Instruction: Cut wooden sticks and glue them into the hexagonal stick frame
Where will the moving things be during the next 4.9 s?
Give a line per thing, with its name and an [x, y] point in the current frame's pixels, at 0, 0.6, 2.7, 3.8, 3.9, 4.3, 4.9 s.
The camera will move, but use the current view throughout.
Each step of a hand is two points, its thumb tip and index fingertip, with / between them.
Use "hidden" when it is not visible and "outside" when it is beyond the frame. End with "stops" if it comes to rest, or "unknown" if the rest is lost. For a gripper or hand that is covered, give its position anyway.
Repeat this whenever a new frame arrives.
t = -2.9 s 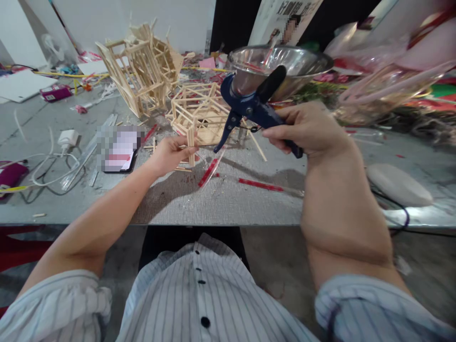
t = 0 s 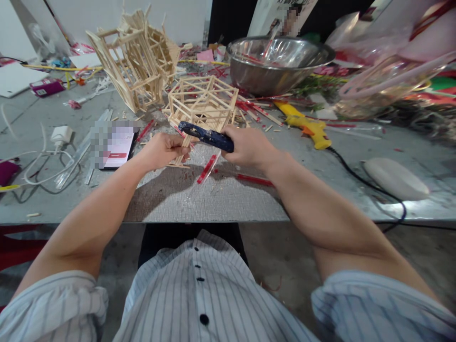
blue pipe cutter: [210, 138] [211, 135] [210, 139] [218, 126] [218, 126] [219, 125] [243, 99]
short wooden sticks: [183, 149] [183, 149] hidden [183, 147] [183, 147] [180, 140] [174, 138]
right hand: [224, 153]/[218, 142] [221, 150]/[217, 143] [225, 152]/[219, 142] [224, 142]/[223, 125] [224, 142]/[223, 124] [224, 142]/[225, 120] [242, 120]/[240, 112]

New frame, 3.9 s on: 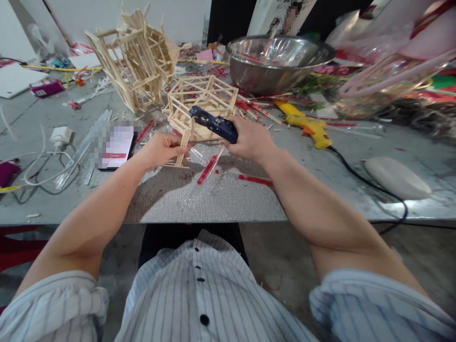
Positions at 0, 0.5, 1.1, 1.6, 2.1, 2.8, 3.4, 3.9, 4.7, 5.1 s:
blue pipe cutter: [217, 125] [218, 124] [243, 98] [256, 92] [254, 111] [252, 112] [276, 89] [234, 106] [219, 131] [214, 141]
short wooden sticks: [183, 147] [180, 140] [174, 138] [170, 137] [172, 135] [184, 144] [185, 141] [197, 149] [199, 152] [199, 157]
long wooden stick: hidden hidden hidden [254, 135] [254, 135] [254, 135] [265, 106] [209, 99] [206, 118] [200, 128]
left hand: [191, 150]/[187, 156] [188, 141]/[185, 143] [168, 148]/[166, 152] [168, 139]/[168, 143] [177, 135]/[172, 142] [186, 144]/[174, 156] [189, 147]/[176, 159] [205, 157]/[202, 162] [200, 162]/[199, 167] [201, 167]/[199, 174]
right hand: [223, 142]/[222, 124] [224, 142]/[225, 120] [241, 120]/[240, 111] [252, 118]/[254, 113] [256, 136]/[261, 126] [255, 136]/[262, 121] [267, 118]/[271, 109] [200, 146]/[208, 142] [202, 153]/[204, 145] [202, 157]/[201, 145]

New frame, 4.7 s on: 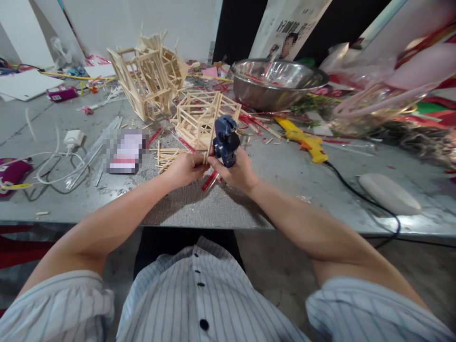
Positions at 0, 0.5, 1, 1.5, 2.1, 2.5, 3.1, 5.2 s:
blue pipe cutter: [226, 142] [221, 150] [220, 149] [222, 154] [229, 148] [240, 142] stops
long wooden stick: [214, 129] [209, 137] [210, 135] [211, 135] [212, 135] [219, 133] [221, 129] [222, 130]
left hand: [205, 169]/[204, 174] [207, 174]/[205, 180] [206, 177]/[204, 183] [207, 174]/[205, 179] [207, 175]/[203, 182] [210, 173]/[210, 175] [209, 168]/[208, 172] unknown

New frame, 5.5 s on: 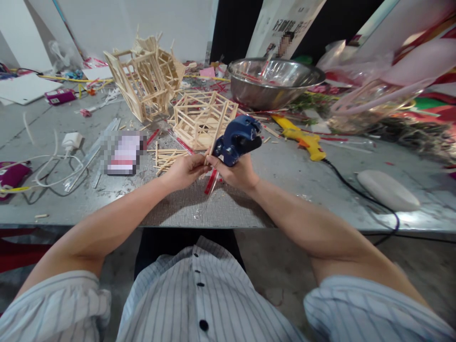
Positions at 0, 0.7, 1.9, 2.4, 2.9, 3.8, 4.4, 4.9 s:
short wooden sticks: [207, 158] [207, 157] [206, 158] [207, 159] [207, 160] [206, 159] [206, 159] [196, 150]
long wooden stick: [218, 130] [224, 129] [223, 130] [223, 131] [223, 130] [221, 130] [221, 129] [201, 117]

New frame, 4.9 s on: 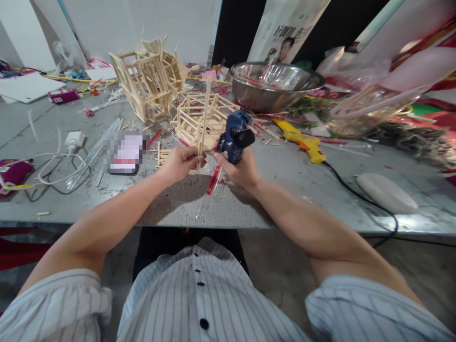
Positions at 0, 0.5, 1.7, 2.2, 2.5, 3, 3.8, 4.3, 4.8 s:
blue pipe cutter: [235, 138] [245, 114] [212, 145] stops
short wooden sticks: [199, 150] [202, 160] [191, 147] stops
long wooden stick: [204, 118] [210, 129] [217, 115] [221, 117] [220, 117] [220, 115] [218, 116] [221, 118] [225, 120]
left hand: [204, 160]/[205, 164] [205, 164]/[205, 167] [190, 149]/[189, 154] [188, 150]/[188, 150] [188, 150]/[188, 150] [190, 152]/[188, 154] [191, 152]/[190, 159] unknown
right hand: [214, 155]/[216, 148] [231, 142]/[232, 131] [224, 161]/[214, 140] [225, 160]/[216, 142] [226, 160]/[219, 143] [224, 160]/[220, 150] [223, 161]/[220, 152] [223, 160]/[215, 142] [224, 159]/[215, 139]

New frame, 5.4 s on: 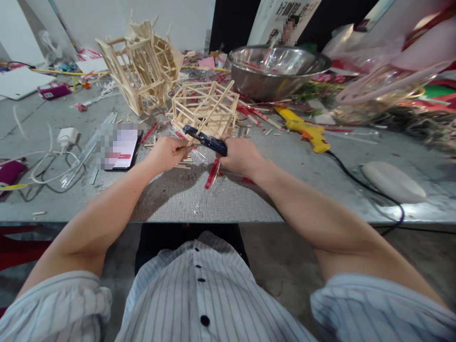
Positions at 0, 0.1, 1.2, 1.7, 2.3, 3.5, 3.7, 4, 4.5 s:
short wooden sticks: [189, 144] [189, 144] [184, 136] [182, 136] [183, 135] [183, 136] [183, 136] [184, 135] [185, 139]
long wooden stick: [213, 110] [211, 110] [217, 103] [218, 103] [222, 105] [215, 106] [214, 106] [216, 103] [213, 188]
left hand: [190, 149]/[184, 161] [190, 149]/[184, 161] [188, 137]/[187, 142] [188, 135]/[179, 143] [193, 136]/[181, 147] [193, 134]/[182, 146] [193, 135]/[182, 146] [193, 134]/[183, 145] [188, 142]/[178, 150]
right hand: [220, 157]/[215, 148] [220, 157]/[215, 150] [215, 153]/[214, 143] [210, 153]/[209, 139] [214, 154]/[209, 133] [214, 155]/[213, 147] [214, 154]/[212, 147] [216, 155]/[211, 143] [217, 155]/[216, 148]

